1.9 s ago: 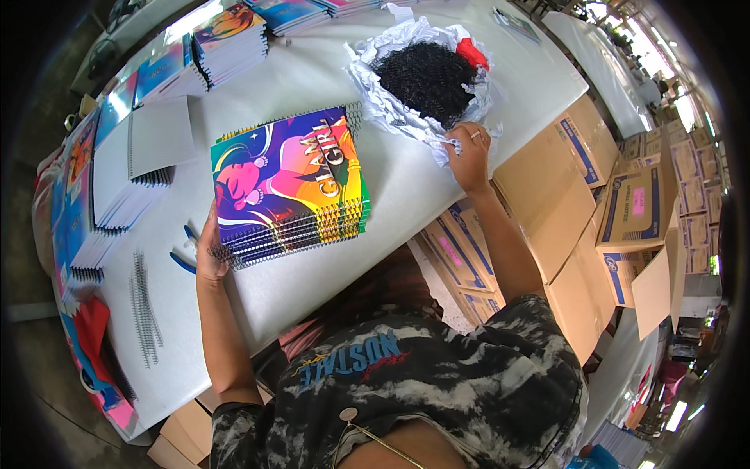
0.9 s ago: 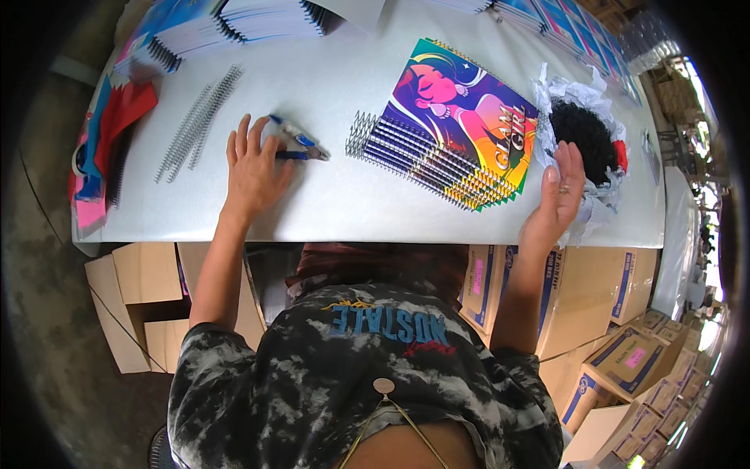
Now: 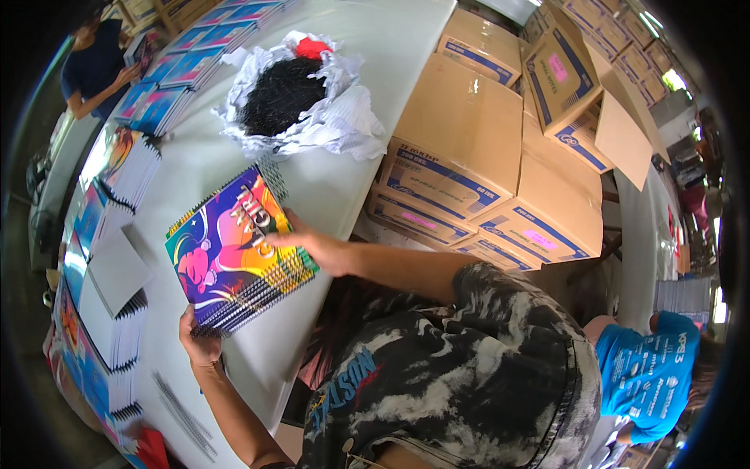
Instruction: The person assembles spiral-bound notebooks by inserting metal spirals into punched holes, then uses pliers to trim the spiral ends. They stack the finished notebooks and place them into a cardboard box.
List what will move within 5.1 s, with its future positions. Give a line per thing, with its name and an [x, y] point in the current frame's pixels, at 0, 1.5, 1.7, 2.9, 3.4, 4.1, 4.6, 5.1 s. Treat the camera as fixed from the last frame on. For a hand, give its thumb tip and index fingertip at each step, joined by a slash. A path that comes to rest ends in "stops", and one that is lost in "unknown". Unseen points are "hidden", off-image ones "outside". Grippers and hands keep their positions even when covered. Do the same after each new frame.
stack of Glam Girl spiral notebooks: [238, 249] [244, 256] [244, 256] [257, 256] [257, 260] [255, 265] stops
blue-handled cutting pliers: hidden [223, 389] [218, 389] [258, 357] [251, 357] [254, 349] [248, 354] [244, 353]
left hand: [184, 308]/[203, 295] [220, 403]/[221, 373] [218, 395]/[221, 359] [253, 348]/[262, 328] [246, 348]/[259, 339] [240, 339]/[265, 323] [237, 345]/[262, 331] [236, 343]/[265, 332]
right hand: [267, 238]/[264, 213] outside outside [233, 315]/[228, 308] [232, 320]/[227, 314] [229, 322]/[223, 319] [225, 323]/[221, 320] [220, 319]/[218, 310]

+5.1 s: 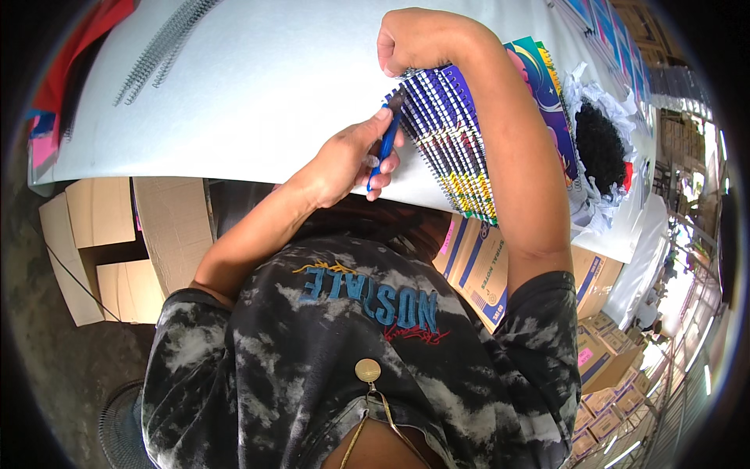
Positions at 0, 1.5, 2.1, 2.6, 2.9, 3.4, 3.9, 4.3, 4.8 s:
stack of Glam Girl spiral notebooks: [478, 129] [486, 128] [491, 128] [489, 125] [492, 125] [492, 125] [492, 125] [500, 133] [491, 134]
blue-handled cutting pliers: [387, 132] [403, 132] [415, 123] [411, 119] [369, 122] [348, 136] [374, 145] [418, 123] [399, 123]
bunch of black spiral offcuts: [410, 73] [432, 64] [438, 60] [432, 57] [496, 12] hidden hidden hidden hidden
left hand: [382, 108]/[403, 149] [402, 91]/[432, 138] [413, 79]/[442, 132] [404, 80]/[436, 133] [350, 86]/[401, 123] [337, 108]/[373, 134] [364, 109]/[406, 142] [409, 84]/[452, 135] [397, 83]/[436, 137]
right hand: [392, 71]/[398, 65] [414, 65]/[407, 59] [410, 67]/[410, 57] [402, 66]/[403, 54] outside [646, 155]/[647, 153] [536, 66]/[539, 15] [454, 96]/[441, 59] [452, 98]/[445, 65]

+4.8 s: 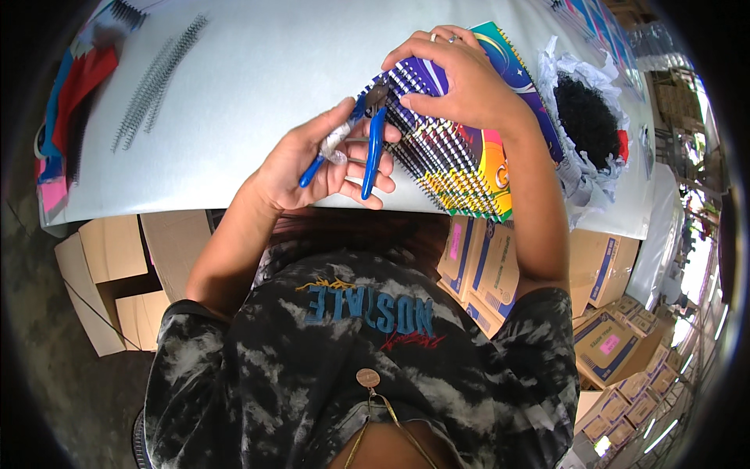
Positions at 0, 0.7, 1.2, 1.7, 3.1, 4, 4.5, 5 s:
blue-handled cutting pliers: [357, 134] [346, 133] [360, 109] [354, 120] [344, 142] [329, 140] [341, 126] [340, 125]
left hand: [346, 96]/[398, 140] [329, 96]/[388, 135] [370, 122]/[351, 124] [360, 122]/[348, 131] [336, 120]/[371, 154] [324, 112]/[347, 146] [347, 131]/[324, 144] [342, 128]/[321, 143]

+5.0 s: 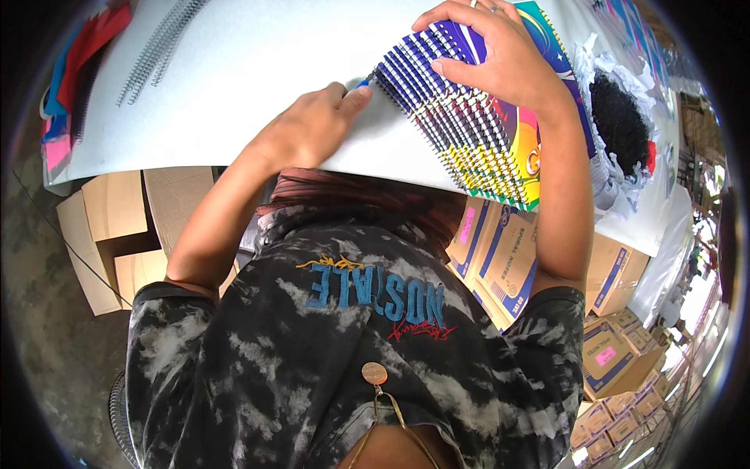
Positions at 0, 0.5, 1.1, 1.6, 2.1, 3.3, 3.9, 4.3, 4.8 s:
stack of Glam Girl spiral notebooks: [483, 108] [489, 110] [496, 101] [505, 93] [486, 78] [471, 67] [461, 68] stops
blue-handled cutting pliers: [362, 86] [342, 113] [312, 74] [266, 69] stops
left hand: [364, 88]/[339, 103] [334, 76]/[373, 123] [299, 98]/[280, 72] [404, 128]/[379, 85] [458, 28]/[454, 17] [404, 65]/[390, 40] [304, 65]/[353, 71] [300, 23]/[342, 38] [305, 29]/[337, 21]
right hand: [444, 71]/[431, 31] [442, 69]/[428, 28] [438, 67]/[424, 32] [584, 38]/[573, 28] [544, 95]/[502, 82] [583, 101]/[532, 70] [535, 182]/[529, 138] [533, 172]/[518, 130] [554, 179]/[559, 126]

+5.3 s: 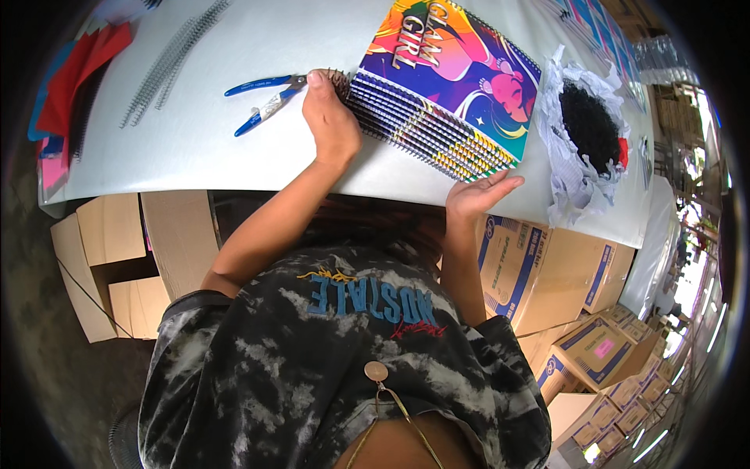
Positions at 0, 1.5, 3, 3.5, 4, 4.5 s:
stack of Glam Girl spiral notebooks: [443, 91] [455, 86] stops
blue-handled cutting pliers: [267, 98] [327, 133] [347, 122] [346, 118] [348, 117] [348, 111]
left hand: [305, 72]/[339, 93] [322, 112]/[359, 120] [341, 94]/[375, 121] [338, 90]/[377, 119] stops
right hand: [522, 180]/[505, 139] [356, 79]/[357, 64] [350, 66]/[352, 59] [339, 71]/[343, 64] [358, 53]/[365, 51] [343, 51]/[352, 47]

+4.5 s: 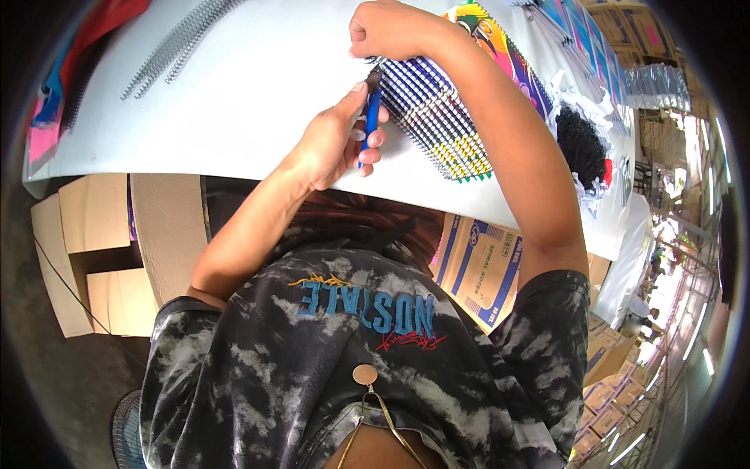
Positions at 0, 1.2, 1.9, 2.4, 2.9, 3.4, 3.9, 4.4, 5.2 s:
stack of Glam Girl spiral notebooks: [463, 94] [459, 92] [466, 94] [479, 83] stops
blue-handled cutting pliers: [369, 111] [355, 104] [362, 109] [318, 85] [256, 54] [254, 56] [259, 57] [257, 54] [252, 56]
bunch of black spiral offcuts: [374, 60] [348, 51] [345, 45] [365, 7] outside outside outside outside outside
left hand: [359, 84]/[389, 120] [340, 71]/[381, 108] [349, 73]/[385, 114] [302, 53]/[341, 80] [244, 35]/[277, 41] [241, 36]/[277, 40] [241, 37]/[277, 42] [244, 36]/[281, 40] [238, 39]/[277, 41]
right hand: [363, 51]/[370, 48] [328, 49]/[338, 39] [323, 45]/[334, 39] [292, 26]/[311, 21] outside outside outside outside outside

